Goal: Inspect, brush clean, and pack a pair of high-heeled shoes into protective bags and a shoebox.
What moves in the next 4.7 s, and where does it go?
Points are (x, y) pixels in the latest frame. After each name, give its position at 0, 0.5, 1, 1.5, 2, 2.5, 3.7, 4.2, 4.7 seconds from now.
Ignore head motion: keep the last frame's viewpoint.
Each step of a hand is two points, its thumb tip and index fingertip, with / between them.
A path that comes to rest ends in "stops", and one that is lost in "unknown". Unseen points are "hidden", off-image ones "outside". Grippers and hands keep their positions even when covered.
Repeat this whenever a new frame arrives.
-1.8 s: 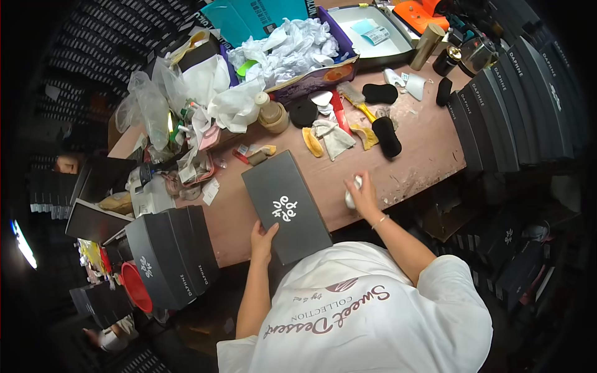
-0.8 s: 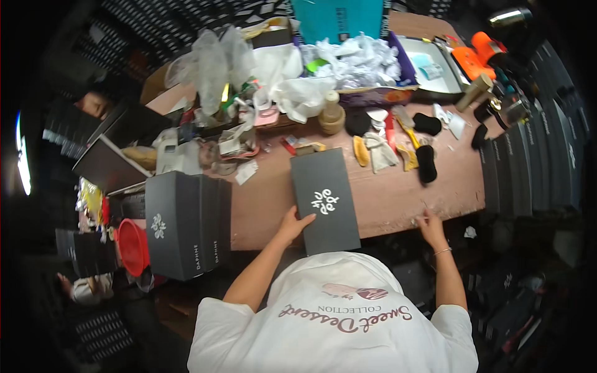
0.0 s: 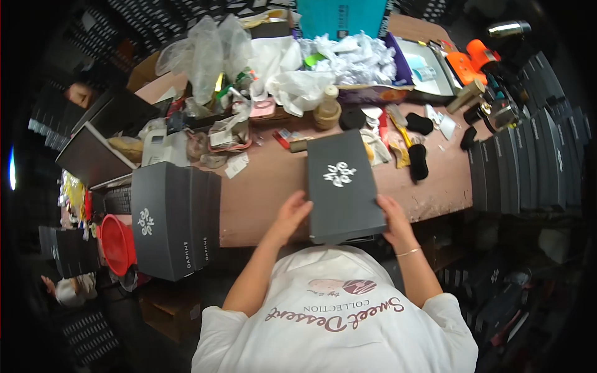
dark gray shoebox lid: (343, 186) (256, 203) stops
black high-heeled shoe: hidden hidden (340, 193) (359, 194) (326, 206) (326, 218) (266, 187) stops
black high-heeled shoe: hidden hidden hidden hidden hidden hidden hidden (329, 190) (333, 203)
striped white wrapping paper: hidden (357, 175) (401, 182) stops
translucent white protective bag: hidden (336, 207) (310, 207) (319, 216) hidden hidden (339, 198) (314, 195) (309, 204)
left hand: (310, 205)/(300, 191) (308, 217)/(299, 194) (296, 223)/(295, 221) (269, 193)/(257, 175) (303, 188)/(332, 197) (305, 202)/(334, 220) (359, 265)/(360, 257) (330, 229)/(328, 209) (289, 224)/(290, 223)
right hand: (372, 198)/(371, 203) (371, 209)/(375, 200) (348, 186)/(345, 162) (367, 181)/(353, 172) (322, 206)/(334, 192) (334, 199)/(338, 189) (343, 213)/(345, 203) (324, 217)/(322, 201) (340, 212)/(339, 198)

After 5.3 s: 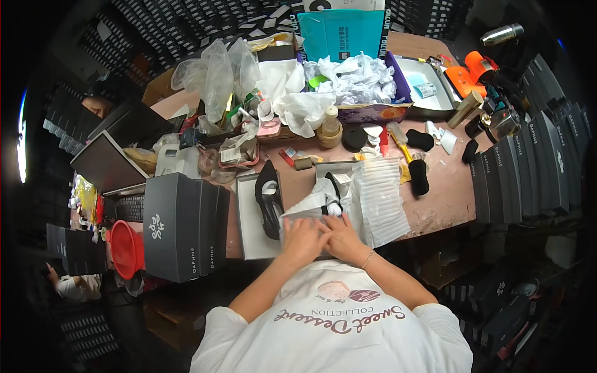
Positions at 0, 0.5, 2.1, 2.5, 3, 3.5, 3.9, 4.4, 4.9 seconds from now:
black high-heeled shoe: (334, 211) (331, 216) (322, 227) (311, 233) (317, 232) (321, 229) (331, 227) (324, 221) (321, 222)
striped white wrapping paper: (382, 200) (382, 200) (382, 200) (382, 200) (382, 200) (382, 200) (382, 200) (382, 200) (378, 174)
translucent white protective bag: (310, 205) (309, 213) (343, 198) stops
left hand: (326, 237)/(318, 224) (307, 198)/(303, 196) (306, 205)/(334, 212) (290, 214)/(325, 220) (290, 211)/(323, 216) (293, 209)/(335, 220) (311, 206)/(326, 205) (310, 207)/(313, 190) (305, 213)/(305, 199)
right hand: (319, 241)/(316, 222) (343, 230)/(353, 208) (325, 224)/(330, 213) (335, 208)/(340, 204) (314, 215)/(318, 202) (324, 203)/(335, 172) (333, 198)/(343, 174) (325, 226)/(328, 223) (361, 190)/(359, 191)

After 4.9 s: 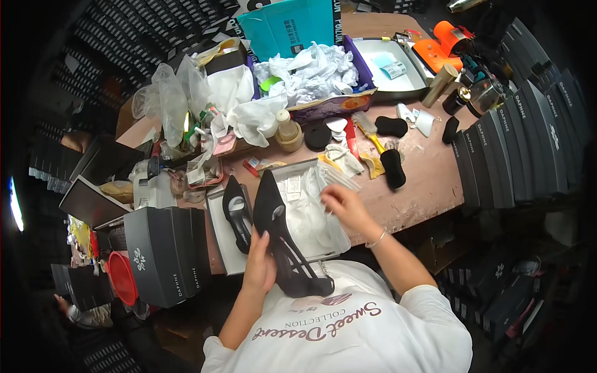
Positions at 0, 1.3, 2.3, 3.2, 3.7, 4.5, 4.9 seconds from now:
black high-heeled shoe: (282, 240) (295, 213) (313, 266) (315, 273) (317, 276) (318, 255) (317, 250)
small metal thread snips: hidden (360, 186) (337, 234) (319, 254) (320, 257) (373, 216) (338, 211)
left hand: (264, 232)/(265, 215) (304, 229)/(266, 202) (298, 258)/(303, 253) (302, 266)/(304, 264) (304, 269)/(304, 267) (290, 259)/(292, 254) (308, 275)/(315, 226)
right hand: (326, 196)/(324, 197) (361, 198)/(362, 197) (344, 231)/(341, 229) (324, 260)/(327, 251) (326, 264)/(328, 253) (367, 225)/(360, 218) (324, 229)/(316, 224)

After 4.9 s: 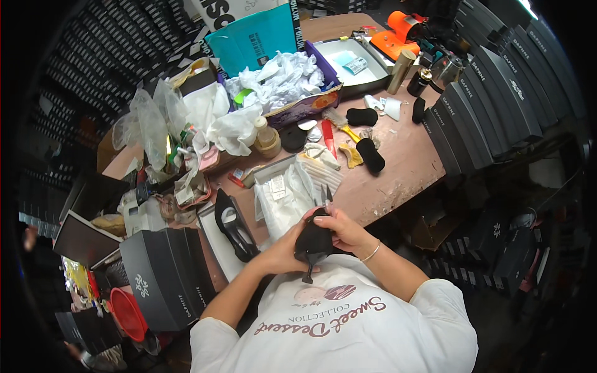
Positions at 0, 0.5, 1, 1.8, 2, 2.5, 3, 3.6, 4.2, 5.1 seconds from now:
black high-heeled shoe: (314, 241) (293, 203) (284, 192) (308, 206) (290, 212) (242, 220) (269, 238) (243, 223) (244, 222) (284, 254)
small metal thread snips: (326, 198) (345, 181) stops
yellow-handled brush: (342, 126) (342, 126) (342, 128) (364, 134) (330, 210) (293, 258) (309, 217) (270, 237) (313, 233) (372, 213)
left hand: (311, 267)/(307, 218) (315, 230)/(287, 186) (321, 209)/(302, 185) (320, 234)/(320, 217) (287, 237)/(289, 217) (256, 233)/(258, 230) (284, 253)/(286, 240) (220, 193)/(234, 196) (221, 225)/(234, 200) (283, 274)/(291, 224)
right hand: (317, 217)/(308, 215) (345, 161)/(347, 153) (346, 138)/(349, 131) (358, 158)/(346, 139) (358, 203)/(347, 178) (327, 249)/(318, 230) (329, 213)/(326, 191) (294, 247)/(284, 227) (311, 222)/(303, 216) (370, 225)/(370, 204)

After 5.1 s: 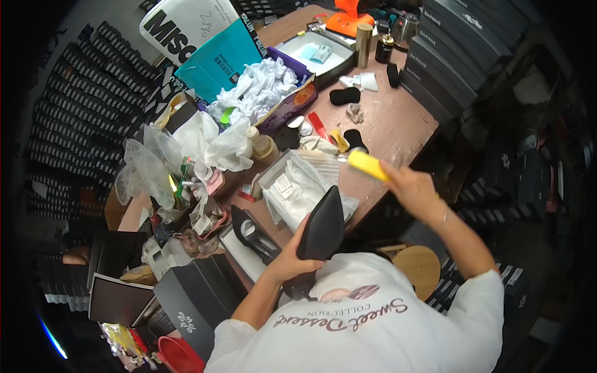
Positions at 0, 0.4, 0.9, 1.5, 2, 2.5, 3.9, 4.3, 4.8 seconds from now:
black high-heeled shoe: (314, 242) (299, 244) (296, 252) (301, 254) (286, 252) (286, 247) (278, 250) (282, 234) (313, 244)
yellow-handled brush: (382, 173) (359, 223) (377, 234) (382, 199) (297, 263) (293, 257) (343, 185) (313, 175) (327, 200)
left hand: (319, 261)/(312, 213) (307, 264)/(302, 222) (302, 273)/(300, 228) (304, 278)/(303, 233) (247, 237)/(293, 232) (248, 236)/(287, 228) (254, 232)/(282, 231) (272, 218)/(297, 208) (293, 243)/(318, 229)
right hand: (384, 189)/(378, 169) (367, 231)/(364, 205) (375, 242)/(373, 219) (372, 207)/(370, 186) (308, 264)/(298, 241) (322, 237)/(307, 219) (335, 197)/(330, 175) (307, 176)/(309, 167) (316, 199)/(312, 194)

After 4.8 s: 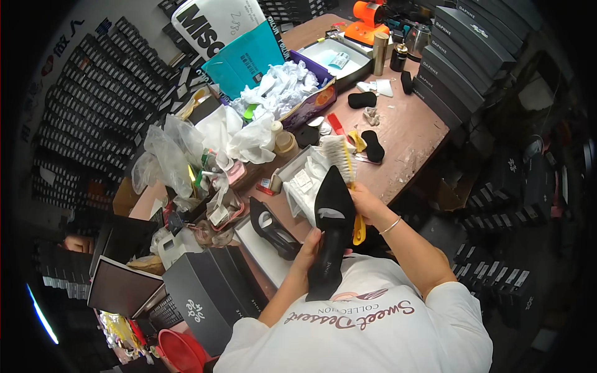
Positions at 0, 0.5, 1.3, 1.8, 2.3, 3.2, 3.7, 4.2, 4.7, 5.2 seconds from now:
black high-heeled shoe: (331, 233) (322, 236) (309, 241) (288, 215) (281, 217) (302, 209) (323, 200) stops
yellow-handled brush: (349, 186) (393, 153) (357, 179) (325, 228) (328, 231) (400, 149) (391, 130) stops
left hand: (314, 230)/(336, 220) (325, 247)/(315, 217) (308, 238)/(325, 241) (284, 209)/(304, 207) (279, 208)/(292, 203) (294, 201)/(309, 195) (318, 201)/(329, 201) (361, 222)/(349, 213) (357, 213)/(354, 207) (357, 245)/(367, 250)
right hand: (336, 190)/(331, 187) (387, 176)/(377, 164) (356, 204)/(346, 189) (344, 236)/(333, 221) (339, 242)/(333, 223) (397, 149)/(399, 140) (354, 211)/(354, 200) (363, 221)/(363, 216) stops

